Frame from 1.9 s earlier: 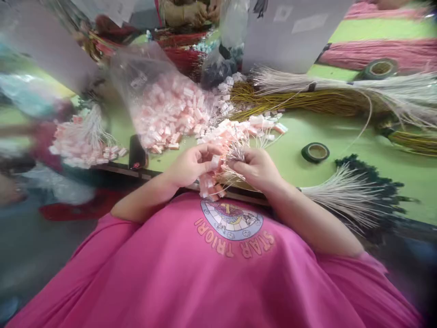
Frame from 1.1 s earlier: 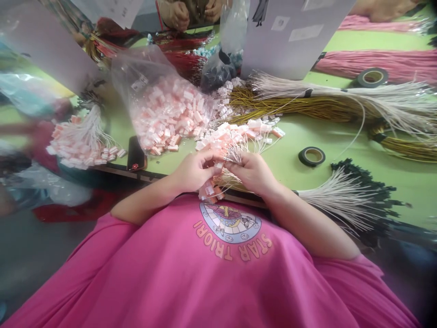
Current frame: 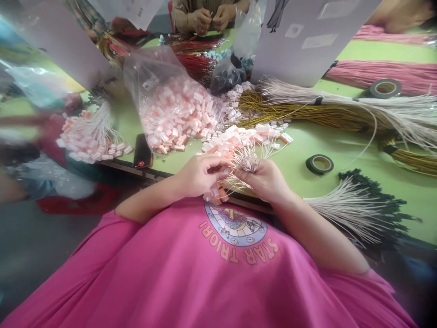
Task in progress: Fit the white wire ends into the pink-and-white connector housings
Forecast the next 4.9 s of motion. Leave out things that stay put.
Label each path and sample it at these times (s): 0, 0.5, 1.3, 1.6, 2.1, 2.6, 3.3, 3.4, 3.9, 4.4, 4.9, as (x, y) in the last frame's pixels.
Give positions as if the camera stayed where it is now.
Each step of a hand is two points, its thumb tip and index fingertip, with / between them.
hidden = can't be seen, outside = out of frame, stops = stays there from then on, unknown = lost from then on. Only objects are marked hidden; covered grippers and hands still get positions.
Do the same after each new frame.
pink-and-white connector housing: hidden hidden (199, 153) (218, 171) (222, 171) (227, 171) hidden hidden hidden hidden hidden
pink-and-white connector housing: hidden hidden hidden hidden hidden hidden hidden hidden (195, 148) (217, 161) (221, 165)
left hand: (229, 173)/(232, 170) (195, 156)/(196, 149) (199, 158)/(198, 153) (225, 176)/(225, 169) (227, 173)/(228, 167) (229, 174)/(232, 173) (181, 143)/(181, 138) (183, 141)/(182, 140) (194, 150)/(194, 144) (222, 168)/(230, 154) (226, 168)/(230, 159)
right hand: (232, 173)/(234, 177) (236, 165)/(236, 168) (236, 167)/(244, 174) (237, 170)/(246, 177) (239, 173)/(244, 180) (237, 173)/(241, 179) (234, 169)/(235, 173) (233, 169)/(236, 173) (234, 171)/(237, 174) (236, 168)/(241, 175) (232, 168)/(234, 174)

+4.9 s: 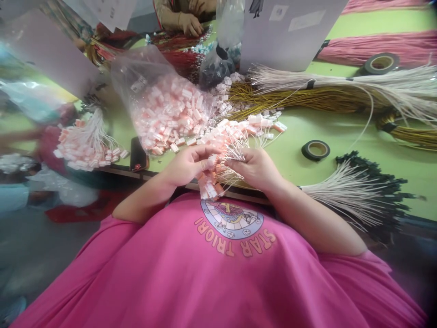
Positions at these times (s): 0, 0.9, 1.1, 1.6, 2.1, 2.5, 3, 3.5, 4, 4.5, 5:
pink-and-white connector housing: hidden hidden hidden hidden (198, 147) (215, 156) (220, 156) (222, 155) (223, 158) hidden hidden
left hand: (218, 162)/(221, 153) (222, 166)/(227, 162) (206, 162)/(210, 154) (183, 152)/(178, 150) (199, 148)/(202, 137) (221, 159)/(221, 151) (223, 159)/(226, 153) (221, 157)/(226, 154) (222, 159)/(225, 165) (204, 152)/(211, 150) (185, 143)/(187, 139)
right hand: (224, 162)/(227, 168) (226, 164)/(232, 171) (228, 160)/(231, 165) (228, 160)/(229, 165) (233, 163)/(235, 166) (231, 160)/(234, 165) (232, 156)/(239, 164) (231, 155)/(232, 163) (229, 157)/(226, 163) (229, 157)/(227, 161) (231, 156)/(233, 161)

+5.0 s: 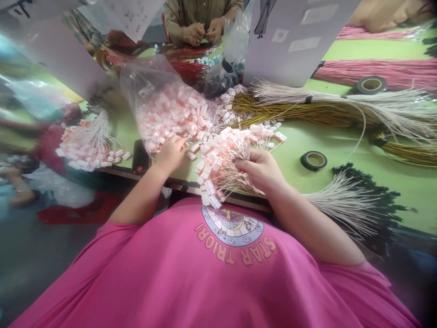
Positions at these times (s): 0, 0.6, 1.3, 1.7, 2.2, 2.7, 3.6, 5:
pink-and-white connector housing: (186, 146) (220, 163) (218, 163) (218, 163) (224, 165) hidden hidden hidden
left hand: (188, 147)/(190, 144) (225, 169)/(223, 159) (222, 167)/(223, 158) (222, 167)/(223, 158) (227, 169)/(230, 162) (203, 155)/(203, 146) (221, 159)/(227, 147) (224, 163)/(227, 155)
right hand: (234, 162)/(236, 167) (234, 168)/(235, 172) (232, 164)/(242, 172) (234, 164)/(242, 171) (228, 166)/(230, 171) (234, 161)/(238, 168) (237, 163)/(247, 169) (234, 161)/(235, 166)

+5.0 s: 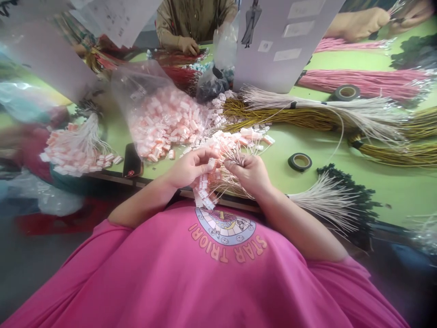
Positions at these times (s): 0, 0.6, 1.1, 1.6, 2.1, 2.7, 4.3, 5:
pink-and-white connector housing: hidden hidden hidden hidden (182, 158) (213, 163) (217, 166) hidden
left hand: (216, 167)/(218, 159) (215, 168)/(219, 162) (221, 172)/(223, 166) (181, 150)/(184, 147) (180, 153)/(180, 153) (216, 168)/(216, 160) (221, 169)/(224, 165) (187, 162)/(184, 158)

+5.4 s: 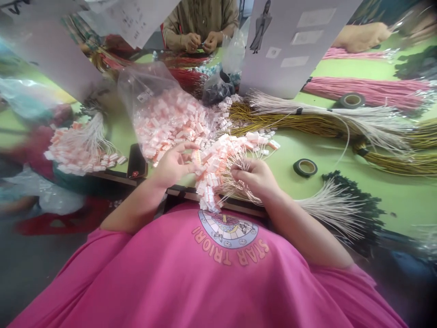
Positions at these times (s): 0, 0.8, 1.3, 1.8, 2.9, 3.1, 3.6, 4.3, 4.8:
pink-and-white connector housing: (195, 159) (220, 169) (221, 171) (220, 172) (224, 172) (225, 173) hidden hidden hidden
pink-and-white connector housing: hidden hidden hidden hidden hidden hidden hidden (178, 150) (192, 157)
left hand: (200, 166)/(199, 150) (224, 174)/(226, 165) (223, 174)/(227, 169) (223, 175)/(227, 169) (224, 176)/(229, 169) (225, 176)/(231, 171) (180, 151)/(184, 145) (177, 153)/(178, 149) (199, 160)/(194, 157)

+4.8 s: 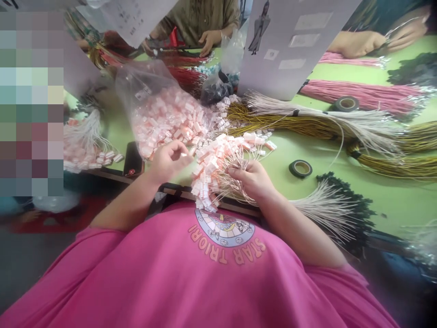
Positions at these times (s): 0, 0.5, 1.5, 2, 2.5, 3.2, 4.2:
pink-and-white connector housing: (189, 156) (213, 172) (218, 172) (219, 172) hidden hidden hidden
pink-and-white connector housing: hidden hidden hidden hidden hidden (215, 181) (219, 169)
left hand: (195, 159)/(191, 155) (217, 176)/(224, 166) (220, 174)/(223, 172) (221, 175)/(222, 177) (184, 148)/(185, 148) (219, 181)/(222, 174) (222, 173)/(224, 171)

